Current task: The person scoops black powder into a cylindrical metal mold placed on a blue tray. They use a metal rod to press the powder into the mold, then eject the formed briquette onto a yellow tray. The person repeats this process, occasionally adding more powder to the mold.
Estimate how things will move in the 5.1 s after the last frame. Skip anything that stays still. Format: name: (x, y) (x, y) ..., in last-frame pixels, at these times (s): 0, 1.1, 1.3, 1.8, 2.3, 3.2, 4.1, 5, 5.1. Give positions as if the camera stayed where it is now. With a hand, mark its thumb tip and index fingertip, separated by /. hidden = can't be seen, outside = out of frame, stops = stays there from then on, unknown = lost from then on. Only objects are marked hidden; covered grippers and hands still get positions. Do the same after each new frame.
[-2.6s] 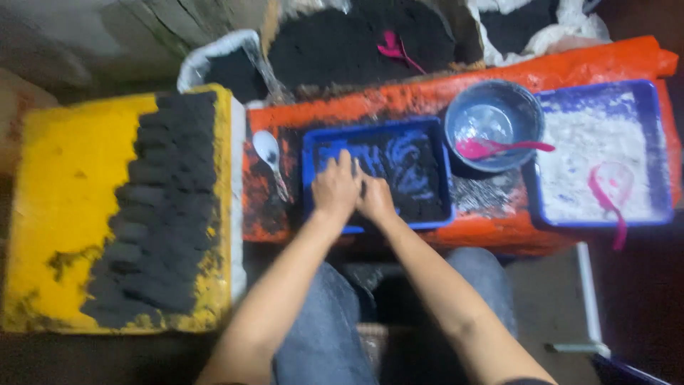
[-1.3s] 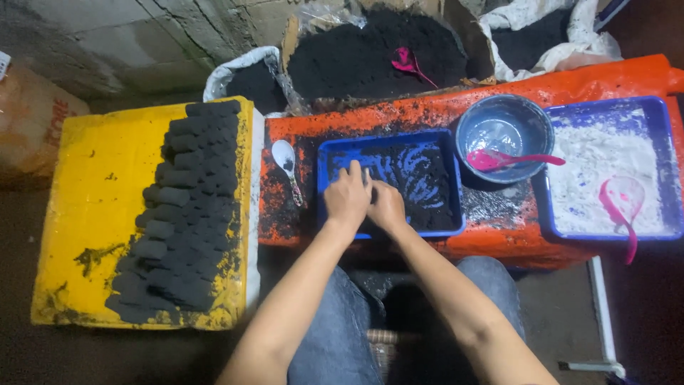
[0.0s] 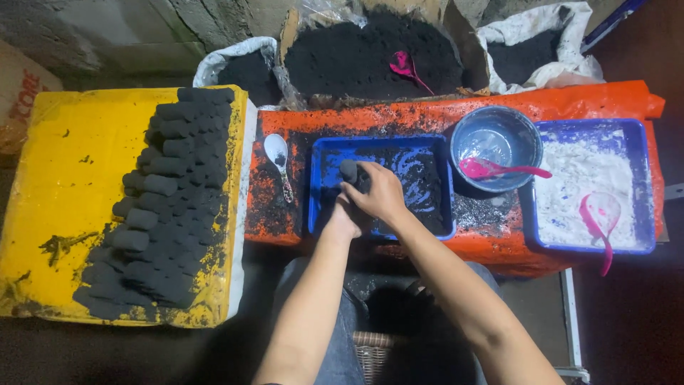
cylindrical metal mold: hidden (358, 205) (358, 204) (361, 204) (360, 207) (369, 215) (365, 208) (368, 215) (367, 215)
dark pressing rod: (353, 175) (373, 234) (371, 236) (373, 235) (372, 239) (382, 241) stops
left hand: (356, 187)/(367, 199) (360, 187)/(355, 201) (360, 185)/(361, 201) (363, 187)/(366, 198) (365, 186)/(365, 199) (371, 177)/(372, 194) (374, 188)/(371, 201) (379, 199)/(377, 209) (379, 194)/(375, 206)
right hand: (345, 184)/(355, 163) (371, 249)/(382, 238) (367, 247)/(380, 243) (369, 245)/(382, 242) (367, 248)/(379, 246) (370, 236)/(380, 237) stops

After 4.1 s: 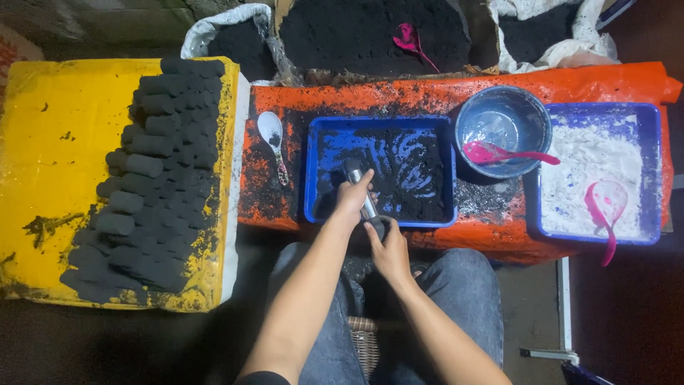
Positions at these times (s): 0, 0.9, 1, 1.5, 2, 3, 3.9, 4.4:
cylindrical metal mold: (362, 192) (366, 199) (364, 199) (366, 200) (368, 201) (371, 207) (379, 191) (376, 185)
dark pressing rod: (376, 226) (380, 229) (379, 229) (380, 230) (381, 229) (385, 237) (393, 215) (389, 208)
black cylindrical briquette: (352, 165) (355, 170) (355, 170) hidden hidden (357, 168) (361, 191) (371, 195)
left hand: (373, 171)/(370, 184) (377, 183)/(375, 193) (378, 177)/(373, 190) (361, 163)/(366, 174) (361, 165)/(364, 175) (353, 158)/(357, 167) (360, 173)/(358, 186) (369, 175)/(375, 193)
right hand: (367, 224)/(378, 221) (366, 222)/(376, 221) (366, 223)/(378, 223) (368, 222)/(377, 226) (369, 223)/(378, 226) (375, 229)/(384, 231) (381, 211)/(400, 206) (367, 211)/(384, 162)

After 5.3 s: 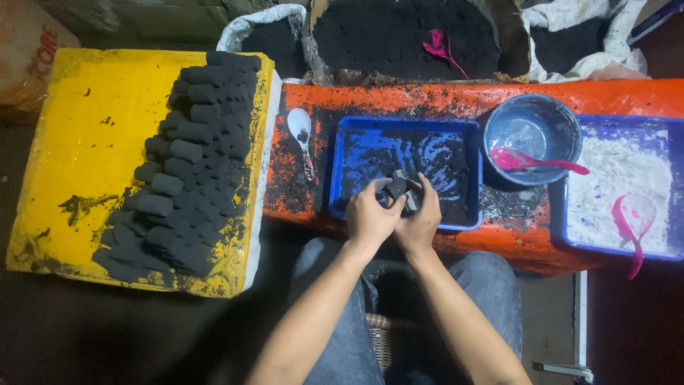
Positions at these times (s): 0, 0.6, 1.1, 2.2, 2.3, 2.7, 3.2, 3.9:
black cylindrical briquette: (395, 188) (379, 189) (359, 198) (336, 204) (337, 205) (332, 217) (309, 225) (277, 208)
left hand: (404, 199)/(390, 183) (380, 203)/(375, 182) (344, 207)/(353, 188) (336, 214)/(328, 195) (336, 217)/(330, 199) (332, 225)/(325, 211) (312, 234)/(304, 219) (275, 233)/(242, 195)
right hand: (391, 197)/(422, 172) (403, 200)/(412, 184) (352, 207)/(366, 196) (348, 220)/(348, 180) (346, 227)/(345, 183) (332, 234)/(328, 203) (309, 239)/(303, 216) (271, 217)/(280, 199)

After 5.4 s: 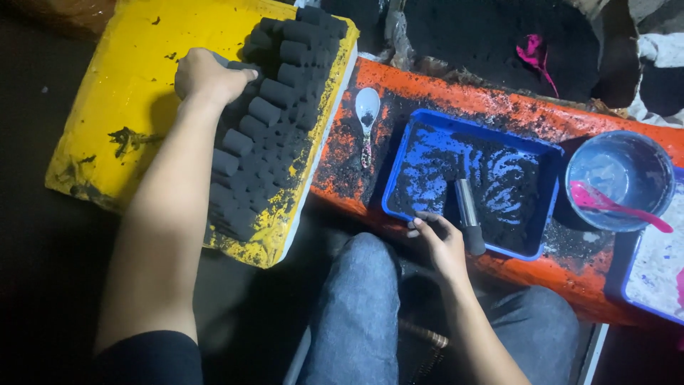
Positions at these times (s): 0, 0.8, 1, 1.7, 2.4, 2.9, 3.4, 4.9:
cylindrical metal mold: (466, 202) (466, 202) (466, 202) (466, 202) (466, 202) (471, 204) (470, 215) (416, 171)
dark pressing rod: (473, 237) (473, 237) (473, 237) (473, 237) (473, 237) (481, 237) (484, 233) (528, 209)
left hand: (252, 68)/(219, 64) (252, 83)/(223, 74) (250, 85)/(226, 79) (253, 93)/(224, 80) (250, 89)/(220, 84) (365, 99)/(368, 110) (456, 212)/(477, 205) (444, 175)/(430, 177)
right hand: (417, 221)/(415, 213) (426, 224)/(422, 217) (426, 223)/(422, 216) (421, 220)/(423, 219) (439, 222)/(440, 219) (483, 228)/(504, 220) (470, 228)/(483, 217) (544, 226)/(558, 230)

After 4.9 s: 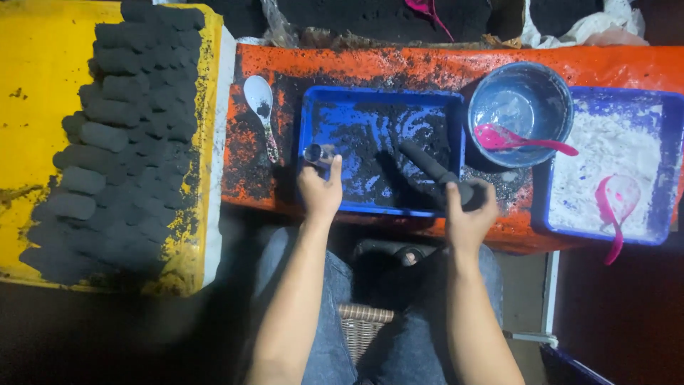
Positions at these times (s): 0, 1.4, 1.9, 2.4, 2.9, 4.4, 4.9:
cylindrical metal mold: (318, 156) (304, 140) (306, 136) (345, 140) (347, 145) (345, 143) (349, 147)
dark pressing rod: (433, 169) (361, 95) (327, 74) (316, 109) stops
left hand: (341, 155)/(331, 161) (315, 138)/(309, 140) (312, 138)/(311, 138) (357, 141)/(339, 130) (365, 147)/(350, 138) (361, 147)/(350, 142) (367, 152)/(352, 136)
right hand: (451, 183)/(465, 183) (364, 76)/(372, 68) (315, 72)/(328, 66) (393, 140)/(405, 127) (412, 207)/(429, 178) (407, 192)/(406, 193) (407, 204)/(419, 183)

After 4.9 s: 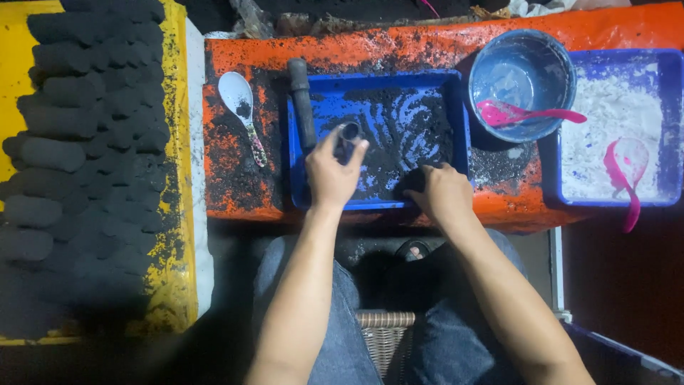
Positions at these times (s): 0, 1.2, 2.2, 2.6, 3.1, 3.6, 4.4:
cylindrical metal mold: (347, 140) (323, 136) (346, 142) (346, 141) (355, 144) (362, 148) (347, 137)
left hand: (369, 142)/(350, 127) (345, 130)/(332, 137) (365, 142)/(348, 127) (367, 142)/(349, 127) (373, 147)/(358, 130) (377, 151)/(364, 133) (365, 137)/(348, 120)
right hand: (413, 196)/(423, 173) (371, 174)/(365, 170) (386, 173)/(388, 155) (410, 169)/(408, 162) (410, 182)/(405, 162) (422, 175)/(414, 172) (410, 158)/(410, 150)

